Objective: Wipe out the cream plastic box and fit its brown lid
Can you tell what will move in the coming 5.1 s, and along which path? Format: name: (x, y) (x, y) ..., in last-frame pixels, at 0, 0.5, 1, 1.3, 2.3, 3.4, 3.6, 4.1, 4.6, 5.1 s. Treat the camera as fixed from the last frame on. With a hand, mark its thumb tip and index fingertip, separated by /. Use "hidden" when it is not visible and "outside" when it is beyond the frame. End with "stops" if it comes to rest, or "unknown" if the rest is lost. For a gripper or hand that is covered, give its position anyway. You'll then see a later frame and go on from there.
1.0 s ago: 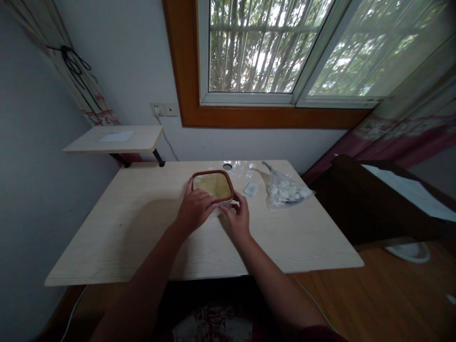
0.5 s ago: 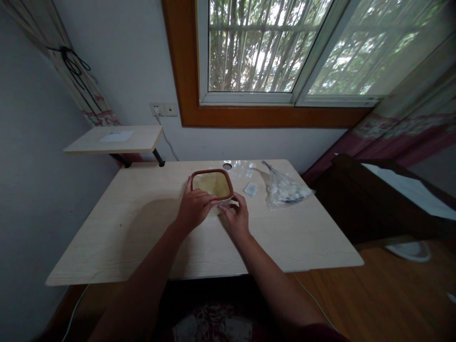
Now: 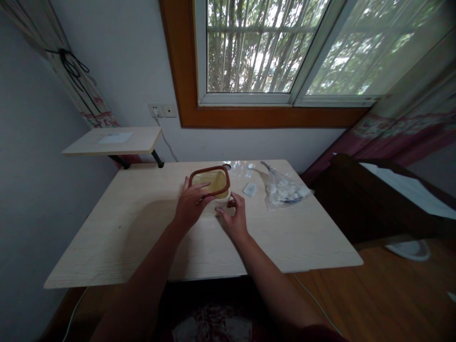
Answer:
brown ring-shaped lid: (209, 181) (166, 166) (173, 193) (174, 193) (167, 195) stops
clear plastic liner bag: hidden (209, 187) (209, 187) (209, 187) (213, 184) (213, 183) (213, 183) (216, 184) (217, 183) (221, 182)
left hand: (213, 197)/(214, 194) (164, 179)/(168, 178) (181, 204)/(181, 202) (182, 199)/(185, 198) (189, 181)/(193, 184) (198, 184)/(200, 176) (198, 187)/(201, 174) (200, 189)/(203, 169) (198, 184)/(202, 173) (203, 184)/(208, 174)
right hand: (219, 209)/(231, 193) (221, 208)/(228, 194) (231, 202)/(232, 191) (228, 203)/(231, 193) unknown

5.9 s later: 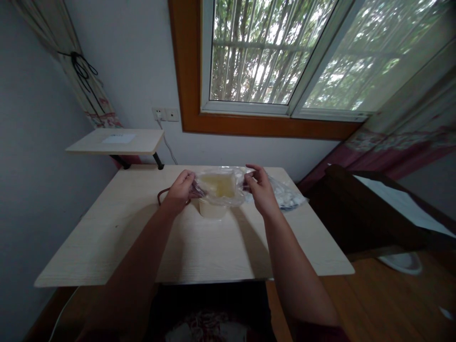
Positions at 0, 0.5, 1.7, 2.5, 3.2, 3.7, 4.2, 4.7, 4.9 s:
cream plastic box: (214, 199) (214, 199) (214, 199) (215, 199) (219, 194) (230, 188) (229, 192) stops
clear plastic liner bag: (221, 186) (225, 187) (211, 181) (183, 175) (173, 185) (167, 190) (181, 217) (187, 223) (185, 226)
left hand: (197, 174)/(195, 179) (200, 176)/(197, 179) (197, 178)/(198, 171) (164, 170)/(163, 162) unknown
right hand: (246, 176)/(247, 167) (249, 176)/(252, 172) (224, 177)/(226, 175) (223, 190)/(223, 184) (229, 202)/(230, 198) (227, 209)/(229, 192) (222, 220)/(218, 219) (222, 221)/(222, 221) (220, 225)/(223, 218)

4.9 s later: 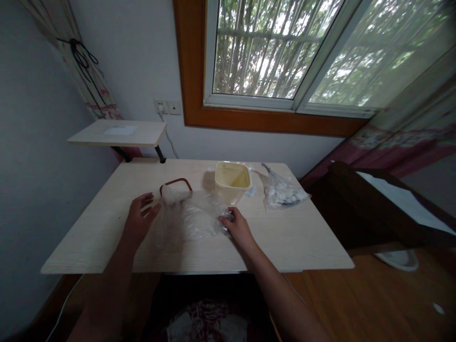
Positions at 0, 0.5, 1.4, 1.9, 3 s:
clear plastic liner bag: (187, 219) (189, 219) (178, 220) (174, 225) (176, 219)
left hand: (161, 208)/(151, 197) (148, 213)/(139, 201) (197, 234)/(201, 221) (198, 238)/(202, 225) (163, 186)/(155, 180)
right hand: (222, 218)/(225, 212) (226, 222)/(229, 211) (213, 203)/(214, 188) (205, 221)/(196, 208) (208, 217)/(210, 204)

